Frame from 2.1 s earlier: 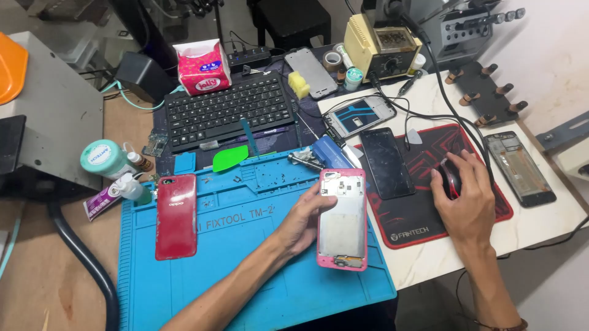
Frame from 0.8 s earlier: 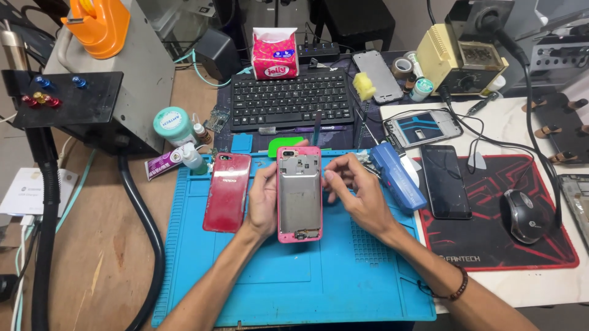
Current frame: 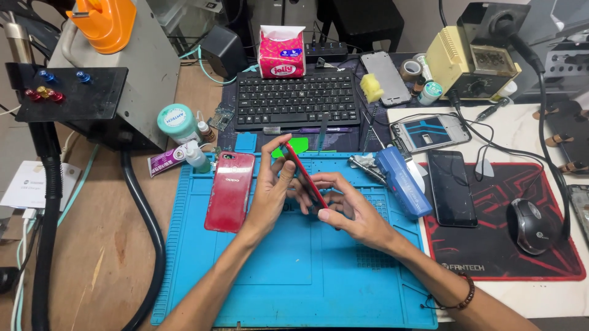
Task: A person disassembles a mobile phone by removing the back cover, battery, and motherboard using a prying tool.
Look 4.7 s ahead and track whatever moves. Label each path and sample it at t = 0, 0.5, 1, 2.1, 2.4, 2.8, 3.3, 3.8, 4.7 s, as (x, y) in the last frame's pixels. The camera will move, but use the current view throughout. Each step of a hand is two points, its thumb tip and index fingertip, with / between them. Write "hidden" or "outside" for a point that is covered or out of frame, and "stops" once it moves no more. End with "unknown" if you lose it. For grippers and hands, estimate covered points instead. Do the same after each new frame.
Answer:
phone body with screen and battery: (306, 181) (320, 166) (333, 178) (250, 151) (247, 155) (261, 164) (265, 170) (266, 171) (274, 169)
green plastic prying tool: (294, 146) (294, 146) (294, 146) (272, 148) (306, 180) (338, 186) (326, 196) (321, 197) (328, 203)
left hand: (291, 161)/(288, 135) (279, 153)/(277, 151) (338, 212)/(318, 148) (249, 144)/(247, 144) (260, 149)/(242, 148) (295, 166)/(254, 162) (295, 166)/(252, 165) (300, 167)/(249, 160) (269, 144)/(248, 147)
right hand: (319, 211)/(310, 178) (332, 192)/(338, 180) (345, 180)/(343, 176) (290, 151)/(273, 143) (314, 171)/(301, 158) (323, 186)/(319, 183) (311, 192)/(311, 192) (313, 194)/(310, 193) (311, 196)/(309, 199)

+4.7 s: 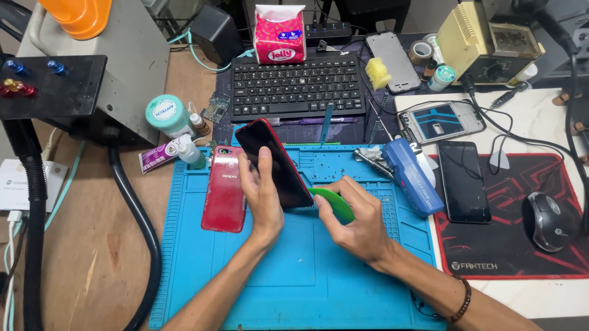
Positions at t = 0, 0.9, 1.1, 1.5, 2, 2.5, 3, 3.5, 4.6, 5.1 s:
phone body with screen and battery: (275, 165) (297, 184) (302, 188) (317, 197) (320, 201) (310, 199) (303, 182) stops
green plastic prying tool: (334, 203) (345, 183) (346, 182) (357, 172) (367, 165) (360, 171) (367, 172) (369, 182) (369, 177) (356, 178)
left hand: (269, 138)/(246, 140) (297, 156)/(281, 139) (301, 163)/(288, 145) (316, 174)/(313, 159) (325, 178)/(323, 166) (336, 189)/(296, 158) (327, 195)/(288, 146) (319, 193)/(298, 148) (330, 194)/(315, 148) (332, 193)/(319, 150)
right hand: (315, 195)/(313, 198) (328, 179)/(328, 184) (330, 176)/(332, 181) (342, 162)/(342, 170) (351, 158)/(348, 164) (344, 168)/(339, 169) (350, 170)/(345, 158) (343, 178)/(340, 172) (349, 169)/(345, 164) (344, 171)/(340, 164)

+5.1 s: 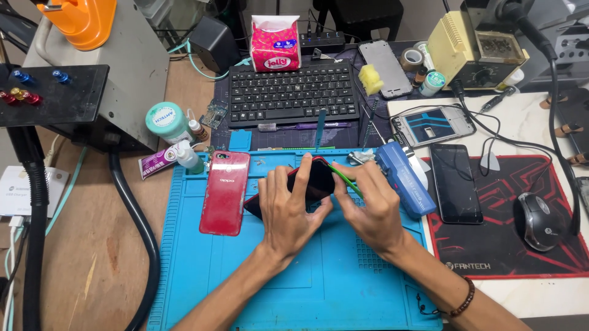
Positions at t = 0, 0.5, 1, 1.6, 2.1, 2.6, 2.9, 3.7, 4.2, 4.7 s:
phone body with screen and battery: (294, 187) (299, 186) (297, 187) (298, 188) (290, 186) (292, 190) (293, 189) (304, 174) (319, 158) (306, 171)
green plastic prying tool: (346, 179) (363, 171) (360, 170) (354, 173) (361, 170) (349, 177) (347, 176) (345, 182) (346, 179) (332, 181)
left hand: (325, 195)/(310, 154) (324, 200)/(320, 153) (322, 201)/(318, 155) (324, 200)/(316, 161) (307, 200)/(323, 161) (306, 204)/(321, 166) (309, 205)/(318, 165) (318, 190)/(325, 176) (297, 177)/(303, 139) (322, 200)/(283, 130)
right hand: (335, 173)/(330, 166) (346, 164)/(344, 161) (340, 165)/(339, 164) (340, 166)/(335, 160) (343, 171)/(340, 170) (339, 177)/(330, 174) (335, 179)/(328, 175) (339, 177)/(318, 168) (338, 197)/(323, 148) (316, 213)/(311, 163)

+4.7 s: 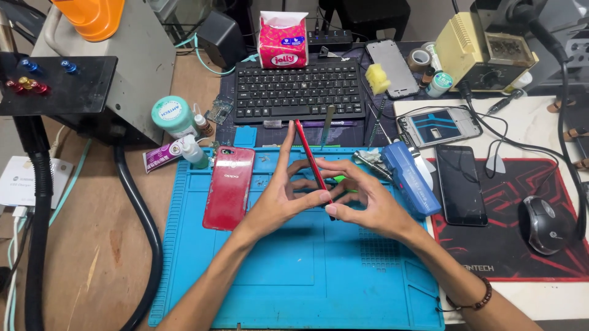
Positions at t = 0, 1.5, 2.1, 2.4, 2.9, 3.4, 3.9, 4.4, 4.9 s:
phone body with screen and battery: (313, 168) (293, 164) (296, 179) (297, 180) (298, 180) (300, 180) (306, 183) (302, 180) (302, 185)
green plastic prying tool: (339, 178) (359, 159) (335, 207) (331, 206) (327, 204) (327, 208) (341, 195) (339, 195) (325, 194)
left hand: (329, 197)/(290, 126) (319, 180)/(251, 126) (337, 193)/(258, 147) (336, 193)/(260, 151) (339, 196)/(266, 156) (341, 198)/(273, 155) (347, 199)/(278, 156) (339, 192)/(268, 151) (337, 199)/(269, 164)
right hand: (322, 210)/(317, 160) (355, 162)/(347, 153) (325, 196)/(324, 198) (328, 189)/(323, 199) (314, 198)/(321, 199) (321, 199)/(325, 199) (334, 182)/(333, 182) (328, 189)/(332, 187) (323, 189)/(322, 191)

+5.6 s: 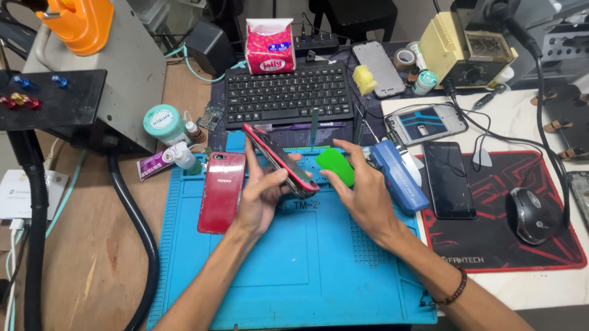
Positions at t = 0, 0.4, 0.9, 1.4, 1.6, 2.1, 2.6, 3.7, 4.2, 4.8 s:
phone body with screen and battery: (279, 165) (281, 171) (289, 169) (299, 175) (301, 176) (277, 181) (268, 180) (243, 168) (262, 177) (308, 187)
pink phone midframe with metal plate: (282, 156) (279, 167) (284, 165) (293, 171) (298, 170) (286, 178) (287, 180) (287, 179) (283, 191) (269, 191)
left hand: (286, 173)/(250, 131) (290, 182)/(260, 132) (289, 190)/(271, 127) (293, 193)/(280, 129) (300, 179)/(282, 130) (291, 168)/(272, 130) (293, 174)/(278, 133) (251, 161)/(256, 149) (257, 160)/(262, 156) (254, 149)/(269, 155)
right hand: (326, 174)/(336, 141) (303, 191)/(304, 157) (292, 202)/(298, 151) (297, 214)/(308, 161) (298, 215)/(309, 161) (295, 221)/(300, 164) (290, 229)/(305, 166) (322, 178)/(307, 171) (309, 196)/(309, 173) (319, 187)/(310, 171)

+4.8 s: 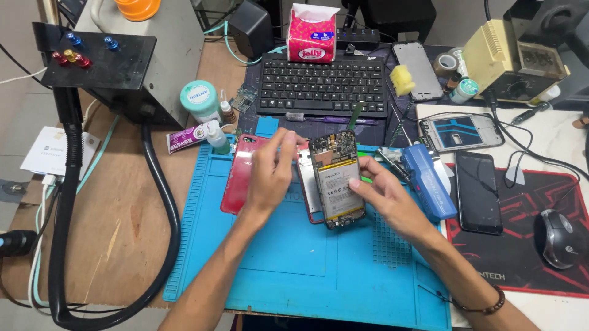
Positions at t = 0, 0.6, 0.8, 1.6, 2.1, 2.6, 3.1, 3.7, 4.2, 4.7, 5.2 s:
phone body with screen and battery: (338, 180) (358, 221) (353, 230) (344, 219) (337, 226) (338, 226) (343, 236) (342, 241) (300, 245) (258, 245) (302, 199)
pink phone midframe with metal plate: (309, 184) (309, 184) (309, 184) (327, 155) (319, 163) (316, 164) (315, 170) (304, 171) (250, 196) (210, 191) (193, 200)
red phone back cover: (240, 175) (255, 153) (256, 153) (291, 162) (312, 163) (314, 164) (313, 170) (304, 171) (253, 194) (211, 190) (191, 202)
left hand: (291, 135)/(303, 143) (271, 165)/(256, 138) (269, 178)/(260, 136) (289, 141)/(285, 124) (314, 152)/(318, 136) (314, 152)/(319, 139) (313, 151)/(313, 136) (302, 144)/(302, 133) (252, 189)/(246, 159) (188, 194)/(189, 159) (230, 165)/(248, 157)
right hand: (350, 181)/(341, 164) (356, 172)/(346, 175) (340, 192)/(341, 192) (348, 181)/(347, 185) (342, 185)/(342, 190) (339, 183)/(342, 192) (336, 187)/(334, 194) (329, 193)/(329, 201) (275, 198)/(276, 209) (238, 202)/(236, 202) (301, 174)/(299, 187)

